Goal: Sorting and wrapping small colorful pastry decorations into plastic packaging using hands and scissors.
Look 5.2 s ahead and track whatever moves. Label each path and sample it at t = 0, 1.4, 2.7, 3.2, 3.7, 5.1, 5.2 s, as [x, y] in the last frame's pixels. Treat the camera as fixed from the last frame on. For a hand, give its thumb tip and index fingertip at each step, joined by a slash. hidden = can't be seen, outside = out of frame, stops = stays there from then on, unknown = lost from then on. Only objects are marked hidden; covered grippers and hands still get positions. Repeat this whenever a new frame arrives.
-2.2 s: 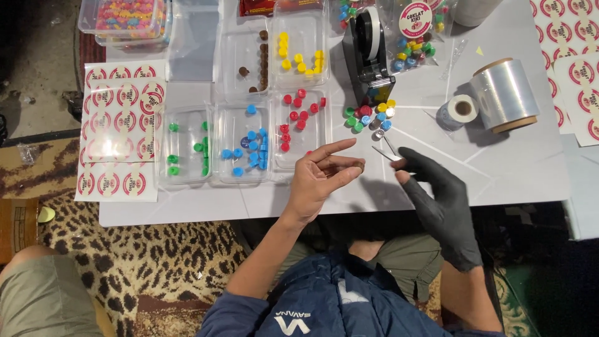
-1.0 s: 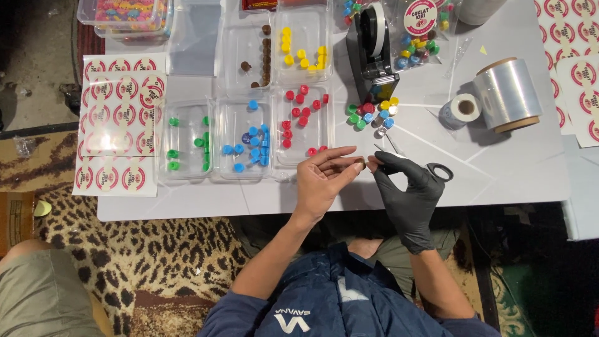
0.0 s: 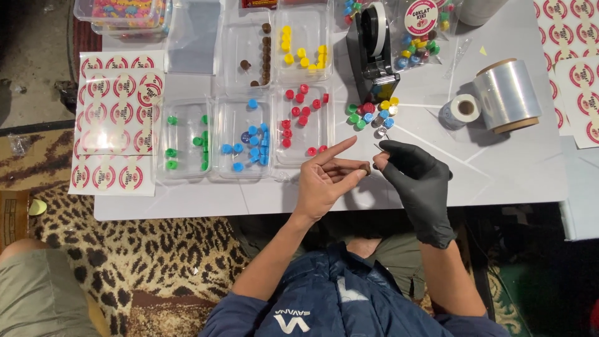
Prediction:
small brown chocolate piece in clear film: [367, 168] [364, 170] [363, 171] [367, 171] [371, 170] [366, 151] [365, 150]
left hand: [365, 174]/[355, 138] [364, 175]/[341, 122] [361, 175]/[337, 123] [366, 177]/[348, 127] [369, 177]/[353, 128] [365, 158]/[346, 120] [365, 158]/[346, 121]
right hand: [373, 161]/[384, 142] [372, 164]/[378, 153] [372, 162]/[377, 147] stops

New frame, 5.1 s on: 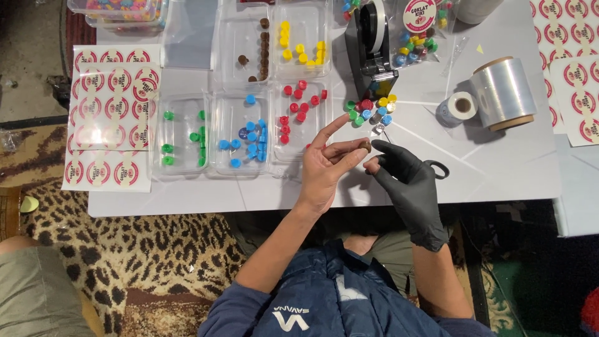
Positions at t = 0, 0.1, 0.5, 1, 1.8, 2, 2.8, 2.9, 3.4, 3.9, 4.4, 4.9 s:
small brown chocolate piece in clear film: [366, 147] [365, 146] [371, 153] [365, 159] [361, 159] [361, 161] [368, 149] [368, 149] [367, 146] [365, 149] [364, 148] [351, 188]
left hand: [365, 154]/[346, 116] [365, 154]/[346, 117] [369, 160]/[353, 122] [364, 166]/[354, 132] [363, 161]/[351, 136] [362, 161]/[354, 135] [366, 153]/[358, 126] [364, 151]/[356, 126] [364, 149]/[352, 123] [360, 151]/[351, 118] [362, 152]/[351, 116] [339, 214]/[339, 209]
right hand: [366, 165]/[375, 142] [372, 161]/[375, 144] [371, 140]/[370, 136] [363, 150]/[368, 144] [370, 158]/[367, 158] [370, 163]/[364, 160] [377, 172]/[383, 154] [372, 168]/[375, 162] [371, 165]/[387, 162] [394, 158]/[389, 133] [372, 166]/[381, 140] [422, 185]/[421, 163]

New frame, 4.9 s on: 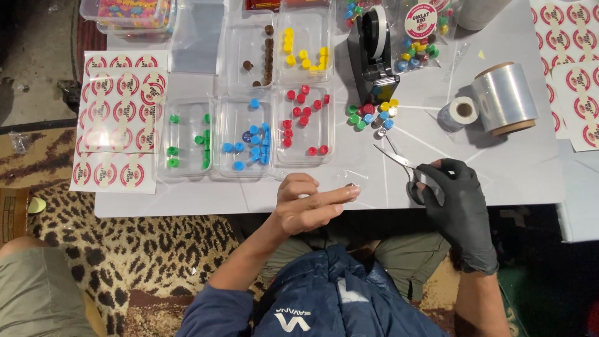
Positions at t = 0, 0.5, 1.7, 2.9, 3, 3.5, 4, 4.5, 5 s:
black-handled metal scissors: [409, 166] [414, 171] [407, 194] [404, 194] [403, 195] [395, 191] [405, 193] stops
small brown chocolate piece in clear film: [351, 187] [362, 193] [363, 198] [361, 197] [362, 198] [364, 199] stops
left hand: [339, 212]/[339, 207] [358, 203]/[349, 213] [341, 211]/[344, 219] [348, 211]/[346, 217] [349, 212]/[348, 217] [349, 210]/[352, 218] [351, 210]/[352, 219] [350, 212]/[353, 220] [359, 225]/[353, 221]
right hand: [423, 187]/[421, 165] [433, 195]/[425, 176] [421, 218]/[418, 183] [417, 222]/[416, 188] [414, 222]/[414, 188] [405, 216]/[405, 184] [425, 218]/[416, 182] [420, 215]/[412, 180] [426, 216]/[414, 182]

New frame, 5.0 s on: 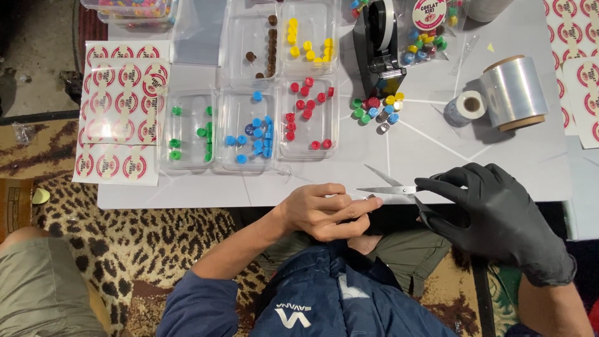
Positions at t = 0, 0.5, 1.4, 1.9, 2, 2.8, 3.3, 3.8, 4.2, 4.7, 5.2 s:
black-handled metal scissors: [406, 190] [414, 192] [405, 195] [414, 192] [411, 192] [403, 167] [391, 159] [385, 165] stops
small brown chocolate piece in clear film: [372, 198] [370, 199] [370, 204] [369, 205] [369, 204] [371, 205] [372, 204] [372, 203] [373, 206] [373, 206] [362, 180]
left hand: [363, 223]/[357, 219] [364, 216]/[358, 219] [368, 234]/[351, 224] [367, 234]/[352, 222] [365, 229]/[351, 222] [361, 213]/[350, 225] [360, 212]/[360, 217] [352, 219]/[352, 220] [359, 221]/[354, 218] [359, 217]/[349, 223] [361, 186]/[345, 189]
right hand: [431, 214]/[420, 180] [439, 218]/[423, 183] [428, 215]/[414, 191] [439, 214]/[422, 185] [437, 216]/[419, 185] [425, 188]/[416, 158] [403, 178]/[400, 152] [387, 191]/[382, 182] [373, 195]/[373, 188] [373, 186]/[373, 185] [389, 176]/[383, 153]

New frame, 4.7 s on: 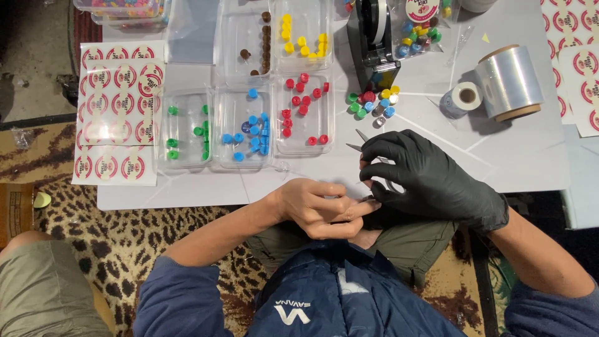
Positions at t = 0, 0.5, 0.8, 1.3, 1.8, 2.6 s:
small brown chocolate piece in clear film: [370, 199] [357, 174] [355, 158] [360, 157] [363, 166] [366, 173]
left hand: [355, 210]/[346, 217] [357, 180]/[341, 183] [354, 158]/[336, 149] [359, 157]/[340, 149] [366, 167]/[352, 151] [368, 180]/[352, 146]
right hand: [370, 180]/[369, 179] [385, 169]/[379, 146] [382, 169]/[387, 156] [363, 180]/[361, 178] [365, 171]/[367, 169] [370, 175]/[375, 155]

